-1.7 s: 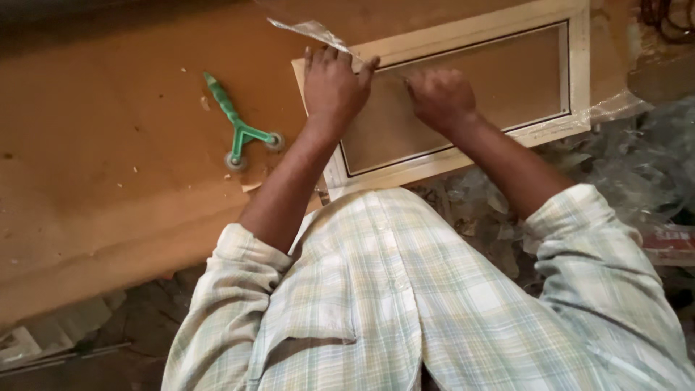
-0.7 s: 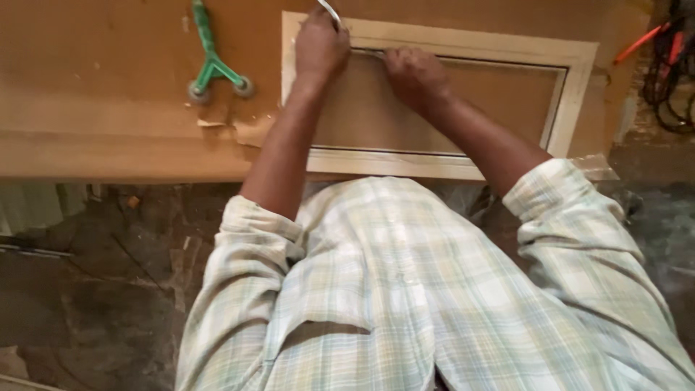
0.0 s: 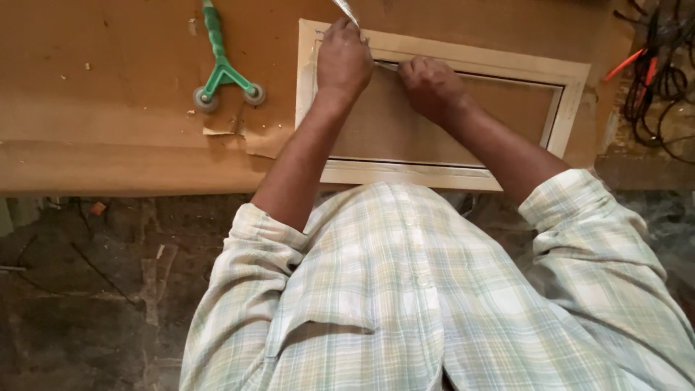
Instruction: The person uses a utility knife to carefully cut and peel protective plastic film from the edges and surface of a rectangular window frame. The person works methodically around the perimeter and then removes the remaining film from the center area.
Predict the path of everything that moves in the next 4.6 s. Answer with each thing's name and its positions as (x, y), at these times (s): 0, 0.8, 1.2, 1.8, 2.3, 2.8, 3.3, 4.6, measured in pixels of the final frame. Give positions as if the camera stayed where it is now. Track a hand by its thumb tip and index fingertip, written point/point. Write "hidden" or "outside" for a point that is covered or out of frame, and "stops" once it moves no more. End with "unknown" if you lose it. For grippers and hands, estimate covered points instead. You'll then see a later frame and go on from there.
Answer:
small utility knife blade: (389, 66) (404, 75) (454, 78) (543, 81) (561, 80) (579, 108) (597, 135) (495, 122)
long translucent mesh strip: (345, 10) (325, 11) outside outside outside outside (353, 11) (356, 24)
left hand: (364, 38)/(356, 25) (337, 35)/(332, 20) (331, 30)/(327, 28) (357, 19)/(354, 16) (361, 20)/(359, 14) (340, 26)/(332, 26) (390, 33)/(377, 51) (385, 87)/(392, 75)
right hand: (411, 77)/(412, 73) (417, 85)/(422, 85) (474, 92)/(478, 92) (552, 95)/(556, 91) (577, 95)/(580, 93) outside (601, 151)/(580, 150) (497, 131)/(494, 142)

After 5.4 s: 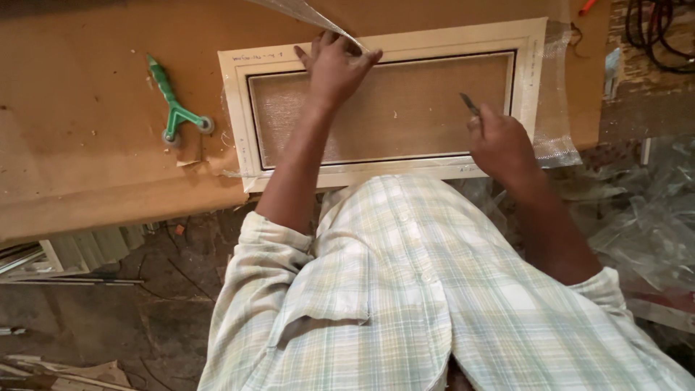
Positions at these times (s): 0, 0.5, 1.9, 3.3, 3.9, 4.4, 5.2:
small utility knife blade: (470, 104) (412, 75) (477, 49) (518, 28) (508, 29) (526, 28) (559, 26)
long translucent mesh strip: (309, 15) outside outside outside outside outside outside
left hand: (378, 56)/(359, 56) (378, 25)/(369, 33) (363, 23)/(361, 30) (498, 4)/(470, 0) (484, 7)/(471, 17) (478, 8)/(467, 16) outside/(477, 11)
right hand: (472, 115)/(478, 119) (410, 71)/(422, 73) (499, 60)/(506, 55) (536, 32)/(536, 31) (534, 32)/(536, 28) (553, 37)/(556, 34) (574, 24)/(582, 25)

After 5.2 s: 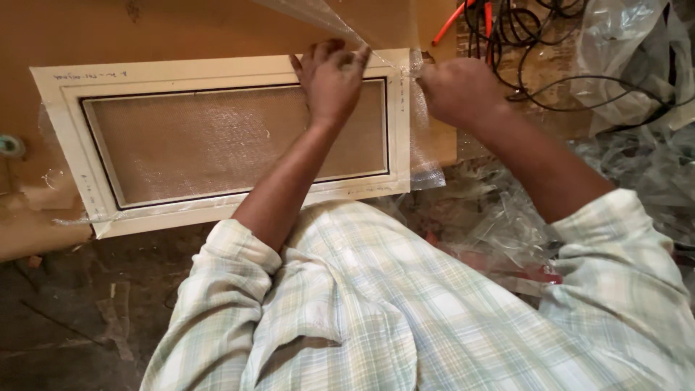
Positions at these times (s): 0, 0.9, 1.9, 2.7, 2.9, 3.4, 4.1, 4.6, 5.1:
cream rectangular window frame with mesh: (241, 141) (241, 141) (241, 141) (241, 141) (241, 141) (293, 138) (372, 131) stops
small utility knife blade: (418, 80) hidden (387, 89) (398, 119) (402, 128) (411, 152) (287, 129) (250, 97) (247, 94)
long translucent mesh strip: (313, 15) (292, 17) (345, 21) (369, 72) hidden hidden hidden hidden hidden
left hand: (367, 49)/(354, 57) (371, 57)/(365, 52) (385, 42)/(382, 47) (376, 65)/(367, 69) (302, 113)/(295, 103) (98, 117)/(59, 113) (223, 87)/(218, 85) stops
right hand: (429, 81)/(434, 82) (495, 108)/(501, 111) (406, 105)/(409, 105) (467, 113)/(481, 124) (481, 144)/(482, 150) (415, 171)/(419, 174) (289, 141)/(289, 141) (251, 102)/(259, 108) (247, 103)/(256, 111)

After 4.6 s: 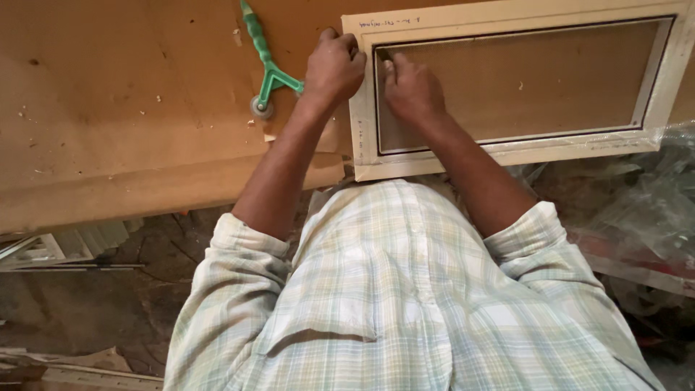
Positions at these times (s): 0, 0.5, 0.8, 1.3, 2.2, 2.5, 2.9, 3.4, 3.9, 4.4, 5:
cream rectangular window frame with mesh: (516, 87) (520, 87) (515, 89) (514, 86) (511, 87) (522, 93) (522, 93) (522, 93) (531, 90) stops
small utility knife blade: (386, 59) (383, 56) (380, 65) (382, 96) (379, 63) (388, 112) (428, 105) (407, 94) (407, 93) (406, 122) (442, 110)
short translucent mesh strip: hidden hidden hidden hidden hidden hidden hidden (379, 67) (381, 68) (389, 73) (404, 65)
left hand: (359, 52)/(353, 53) (361, 53)/(354, 54) (361, 56)/(355, 53) (360, 58)/(355, 55) (358, 51)/(357, 47) (355, 54)/(364, 45) (369, 70)/(355, 69) (382, 78)/(368, 74) (375, 78)/(369, 68) (372, 83)/(373, 73) (407, 81)/(386, 75)
right hand: (387, 63)/(393, 69) (383, 65)/(389, 73) (380, 77)/(384, 82) (382, 103)/(389, 113) (381, 80)/(385, 83) (386, 112)/(391, 117) (429, 113)/(431, 116) (411, 101)/(412, 112) (412, 100)/(414, 111) (411, 132)/(413, 137) (442, 119)/(442, 131)

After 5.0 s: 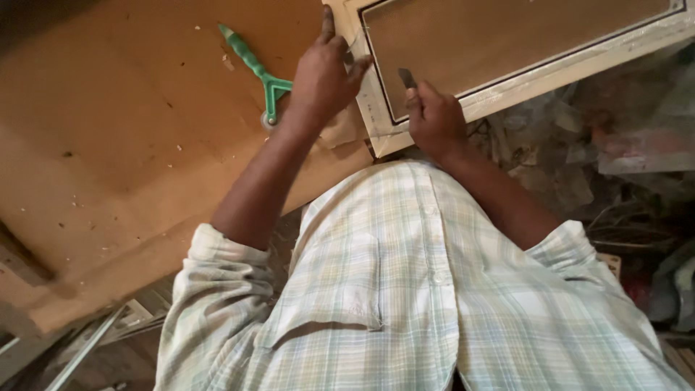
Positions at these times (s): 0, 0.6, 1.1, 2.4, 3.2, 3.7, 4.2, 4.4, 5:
cream rectangular window frame with mesh: (516, 27) (494, 36) (483, 36) (473, 55) (487, 48) (484, 45) (484, 46) (486, 45) (499, 50)
small utility knife blade: (407, 79) (407, 81) (386, 72) (410, 145) (399, 74) (399, 68) (405, 96) (407, 107) (427, 77)
short translucent mesh strip: (355, 46) (373, 37) (372, 36) (380, 36) (383, 30) (383, 31) (387, 36) stops
left hand: (365, 61)/(343, 61) (366, 71)/(357, 70) (360, 69)/(352, 66) (353, 70)/(349, 51) (371, 74)/(364, 65) (369, 73)/(365, 69) (364, 75)/(365, 72) (364, 75)/(365, 72) (366, 73)/(369, 60)
right hand: (408, 90)/(415, 100) (411, 87)/(410, 92) (394, 78)/(401, 89) (421, 156)/(422, 152) (409, 80)/(414, 88) (406, 79)/(411, 89) (413, 113)/(420, 122) (416, 121)/(418, 126) (431, 90)/(435, 103)

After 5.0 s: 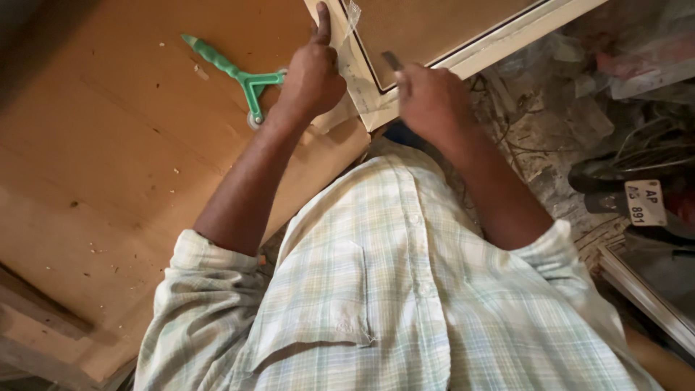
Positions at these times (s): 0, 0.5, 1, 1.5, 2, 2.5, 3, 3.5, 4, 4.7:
cream rectangular window frame with mesh: (467, 13) (465, 8) (457, 8) (469, 16) (476, 25) (476, 25) (486, 21) stops
small utility knife blade: (392, 62) (377, 67) (382, 85) (395, 117) (454, 119) (381, 59) (373, 75) (369, 78) (395, 65) (391, 16)
short translucent mesh strip: (350, 24) (349, 25) (347, 28) (346, 51) (332, 78) (313, 68) (319, 72) (298, 49) (121, 143) (77, 356)
left hand: (331, 69)/(332, 54) (332, 76)/(327, 55) (335, 79)/(309, 7) (335, 71)/(321, 2) (308, 91)/(314, 81) (294, 63)/(291, 51) (292, 68)/(298, 42) (272, 46)/(282, 23) (107, 154)/(108, 148) (318, 45)/(288, 10)
right hand: (399, 76)/(408, 87) (382, 73)/(392, 81) (388, 92)/(395, 95) (404, 136)/(409, 136) (453, 135)/(463, 147) (381, 69)/(386, 68) (374, 81)/(380, 85) (372, 87)/(382, 91) (396, 80)/(399, 89) (392, 38)/(394, 45)

